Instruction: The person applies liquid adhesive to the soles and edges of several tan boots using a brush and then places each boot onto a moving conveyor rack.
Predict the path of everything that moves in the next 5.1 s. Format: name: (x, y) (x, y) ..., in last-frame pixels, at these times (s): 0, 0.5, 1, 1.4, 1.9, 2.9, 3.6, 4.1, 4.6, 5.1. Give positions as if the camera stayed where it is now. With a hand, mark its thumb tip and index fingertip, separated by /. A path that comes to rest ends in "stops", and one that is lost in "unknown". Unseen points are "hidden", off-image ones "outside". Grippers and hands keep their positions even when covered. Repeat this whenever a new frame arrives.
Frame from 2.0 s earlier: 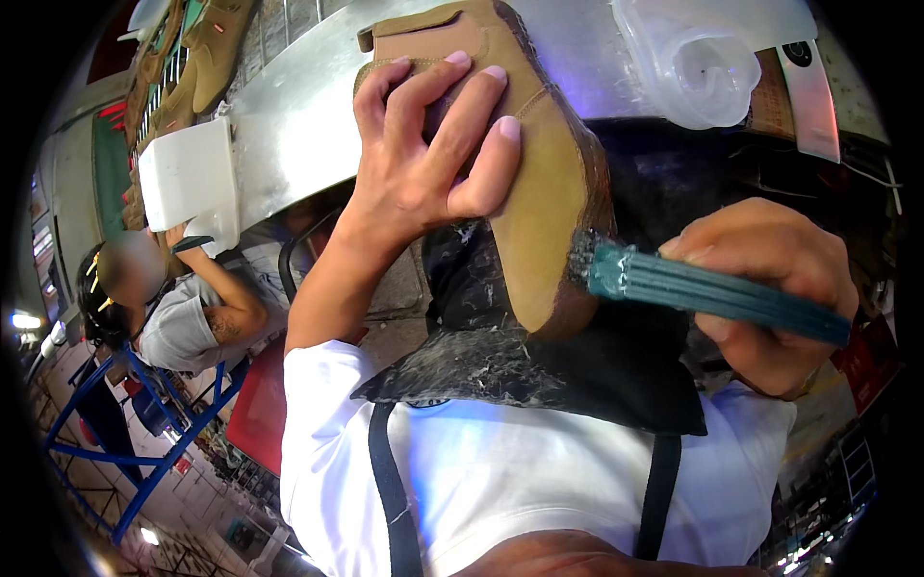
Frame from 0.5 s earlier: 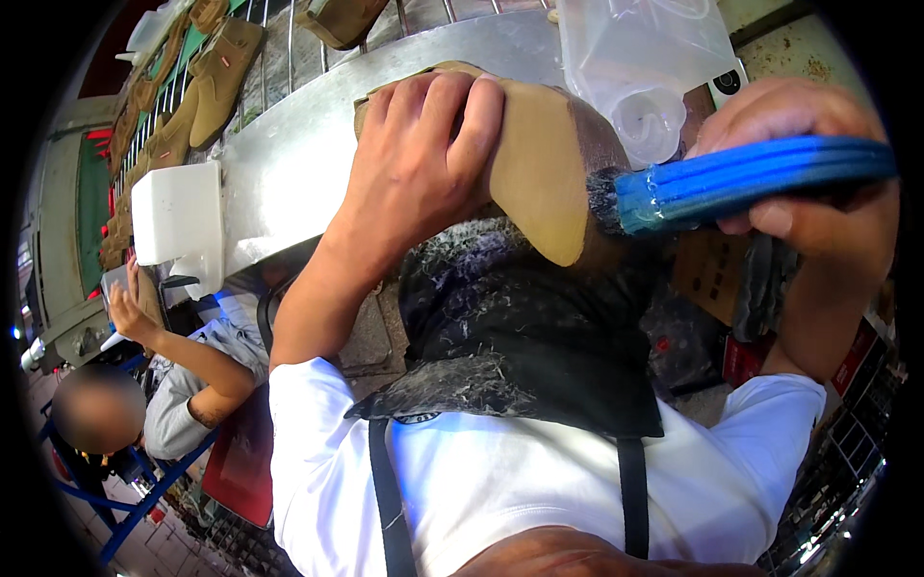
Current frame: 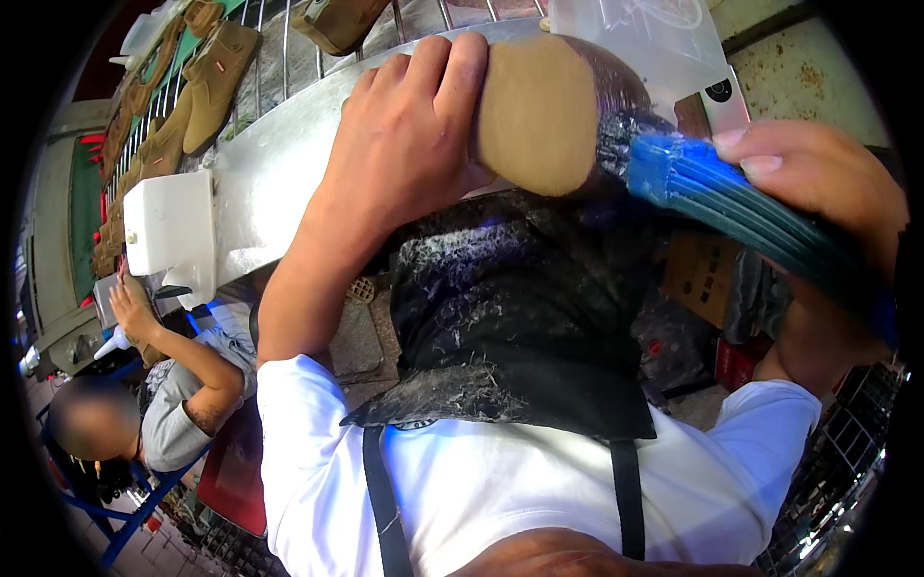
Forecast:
blue-green glue brush: (736, 209) (762, 146) (815, 164) (805, 92) (720, 127) (695, 110) (750, 193) (744, 198) (719, 164) (764, 306)
tan suede boot: (537, 115) (556, 41) (672, 50) (606, 35) (552, 55) (532, 68) (378, 80) (391, 77) (575, 201) (580, 216)
left hand: (482, 141)/(484, 39) (534, 99)/outside (677, 117)/outside (632, 101)/outside (567, 128)/outside (553, 123)/outside (454, 189)/(398, 121) (440, 186)/(365, 88) (565, 218)/(524, 84) (573, 236)/(532, 90)
right hand: (745, 239)/(743, 169) (782, 166)/(774, 90) (816, 183)/(822, 131) (815, 124)/(800, 76) (739, 142)/(714, 84) (713, 119)/(691, 72) (748, 192)/(748, 185) (754, 196)/(746, 192) (763, 183)/(731, 172) (776, 329)/(771, 274)

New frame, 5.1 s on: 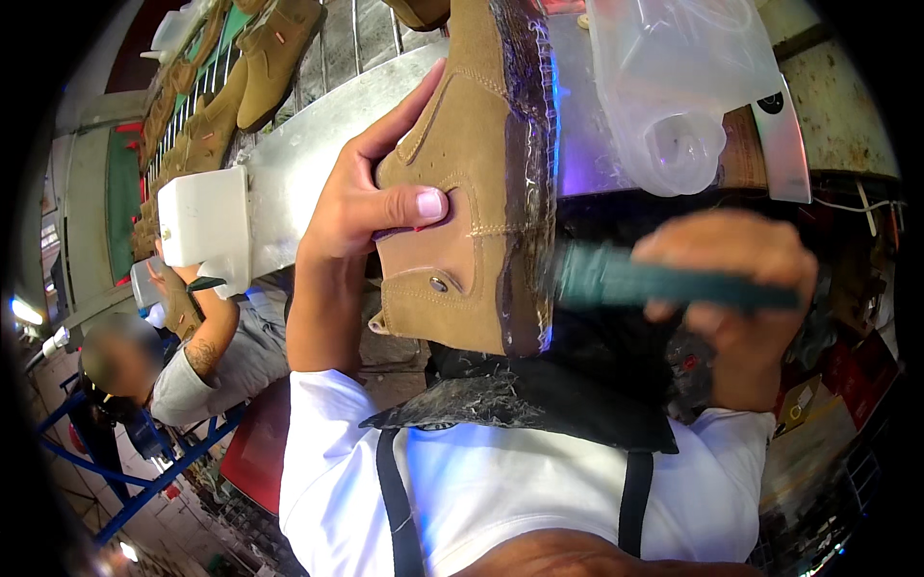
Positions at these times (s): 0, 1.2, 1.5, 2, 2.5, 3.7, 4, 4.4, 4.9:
blue-green glue brush: (667, 281) (754, 128) (749, 243) (666, 366) (719, 316) (617, 308) (662, 193) (602, 342) (596, 285)
tan suede boot: (476, 188) (500, 219) (497, 239) (477, 254) (477, 258) (445, 218) (436, 222) (429, 225) (423, 221)
left hand: (440, 203)/(448, 80) (459, 311)/(460, 135) (452, 329)/(458, 150) (441, 329)/(445, 146) (441, 336)/(446, 149) (411, 238)/(417, 104) (399, 247)/(408, 102) (392, 251)/(397, 109) (385, 237)/(395, 102)
right hand: (689, 314)/(677, 241) (758, 158)/(736, 91) (726, 269)/(741, 199) (653, 372)/(674, 322) (696, 328)/(720, 276) (604, 332)/(621, 264) (665, 245)/(661, 149) (599, 373)/(602, 291) (592, 326)/(599, 247)

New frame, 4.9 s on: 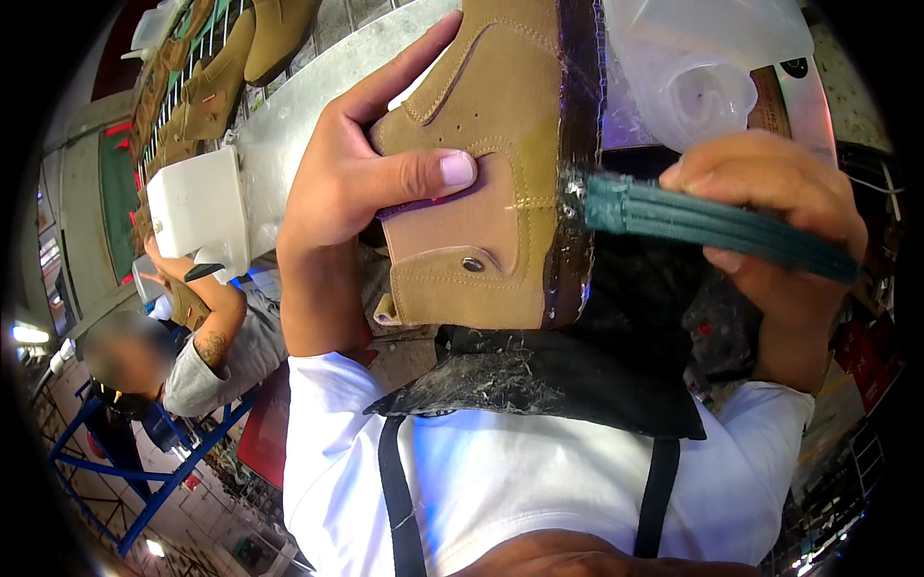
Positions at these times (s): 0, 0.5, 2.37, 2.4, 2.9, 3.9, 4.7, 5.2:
blue-green glue brush: (710, 222) (663, 242) (654, 257) (663, 253) (798, 124) (819, 88) (673, 90) (680, 125)
tan suede boot: (502, 156) (463, 148) (425, 148) (425, 143) (401, 118) (395, 194) (423, 221) (420, 224)
left hand: (477, 167)/(454, 35) (442, 147)/(427, 33) (347, 79)/(387, 36) (342, 77)/(386, 37) (287, 68)/(349, 43) (393, 228)/(460, 238) (444, 249)/(456, 289) (433, 261)/(447, 293)
right hand: (710, 262)/(709, 186) (655, 274)/(660, 210) (643, 269)/(623, 185) (659, 262)/(635, 180) (766, 207)/(698, 94) (752, 61)/outside (724, 140)/(618, 61) (739, 142)/(668, 151)

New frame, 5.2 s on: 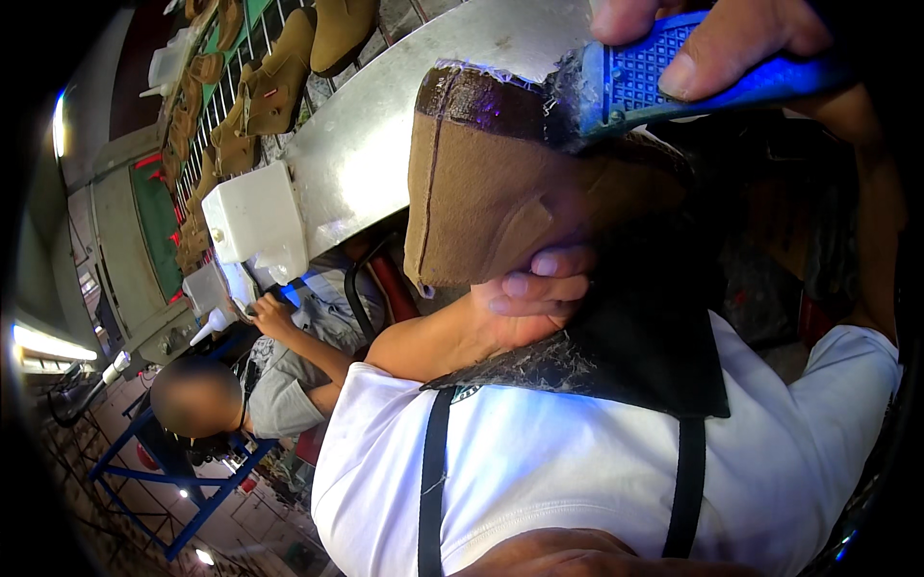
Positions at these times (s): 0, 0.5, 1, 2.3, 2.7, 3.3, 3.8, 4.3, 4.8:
blue-green glue brush: (690, 75) (673, 51) (676, 90) (644, 123) (747, 8) hidden hidden hidden hidden
tan suede boot: (520, 173) (515, 181) (508, 183) (498, 192) (493, 198) (305, 3) outside outside outside
left hand: (531, 203)/(547, 225) (537, 210)/(558, 233) (533, 218)/(560, 238) (526, 232)/(524, 268) (461, 249)/(501, 264) (356, 13)/outside outside outside (514, 59)/(511, 49)
right hand: (724, 81)/(686, 87) (739, 55)/(700, 35) (701, 174)/(660, 150) (691, 153)/(639, 146) (748, 21)/outside unknown

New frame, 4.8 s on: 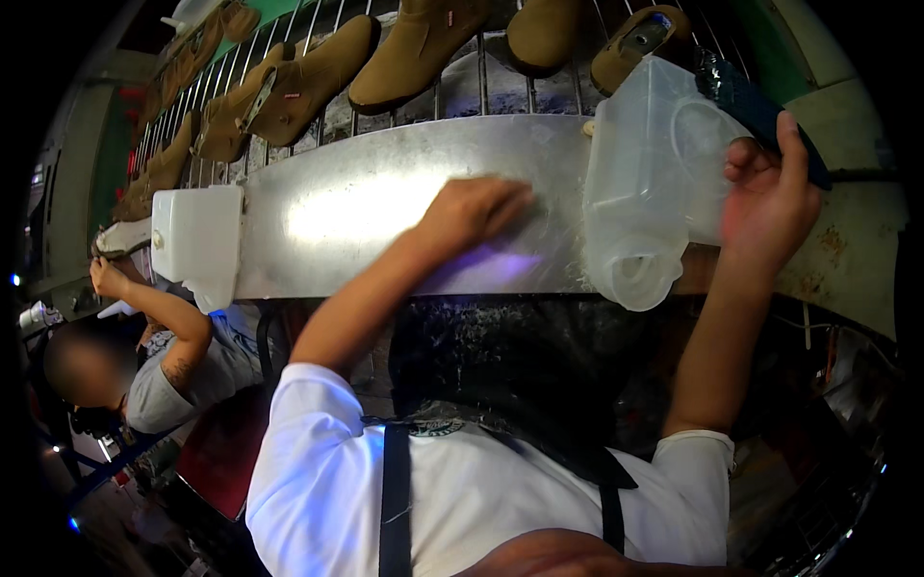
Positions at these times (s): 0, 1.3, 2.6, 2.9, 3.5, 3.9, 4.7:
blue-green glue brush: (759, 115) (771, 127) (648, 283) (651, 269) (662, 282) (675, 289) (520, 355)
tan suede boot: (234, 113) (234, 113) (375, 182) (379, 179) (381, 250) (416, 289) (441, 294)
left hand: (525, 201)/(526, 189) (288, 30)/(270, 9) (448, 252)/(424, 203) (444, 250)/(438, 210) (375, 209)/(415, 185) (381, 277)/(410, 230) (442, 311)/(432, 310)
right hand: (784, 121)/(759, 122) (799, 141)/(779, 126) (640, 280)/(654, 266) (639, 270)/(649, 252) (663, 283)/(660, 274) (701, 301)/(692, 293) (525, 373)/(518, 337)

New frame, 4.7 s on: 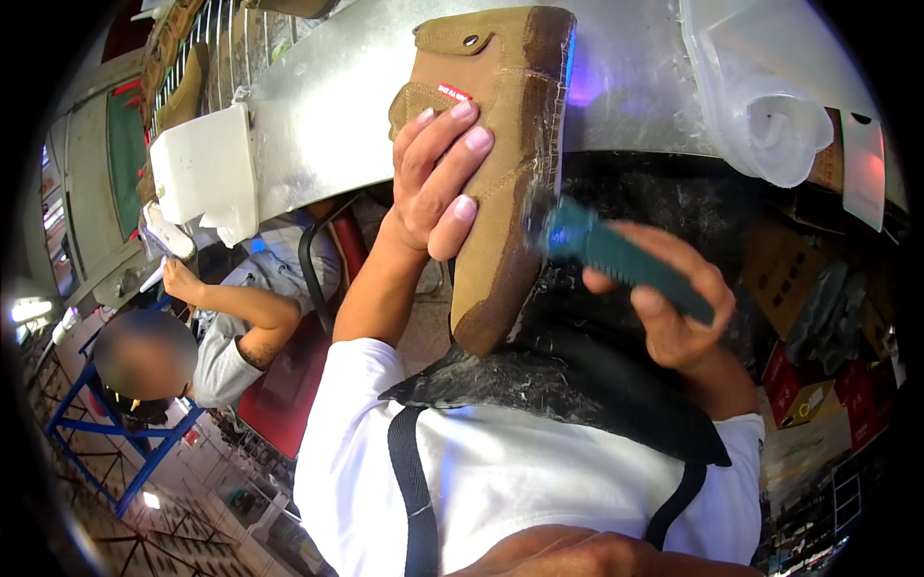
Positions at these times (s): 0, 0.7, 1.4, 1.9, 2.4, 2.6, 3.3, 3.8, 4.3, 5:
blue-green glue brush: (624, 260) (688, 283) (690, 120) (682, 83) (688, 49) (702, 68) (676, 111) (668, 177) (662, 169) (678, 297)
left hand: (493, 188)/(473, 187) (516, 204)/(509, 215) (508, 208)/(497, 215) (500, 206)/(488, 216) (496, 209)/(493, 214) (504, 214)/(501, 217) (486, 209)/(481, 215) (486, 210)/(480, 211) (490, 198)/(487, 200) (509, 186)/(527, 200)
right hand: (633, 291)/(620, 229) (683, 300)/(682, 247) (675, 135)/(675, 100) (662, 95)/(666, 62) (662, 61)/(668, 27) (676, 76)/(683, 45) (664, 127)/(660, 97) (661, 190)/(651, 153) (663, 195)/(649, 158) (671, 319)/(667, 278)

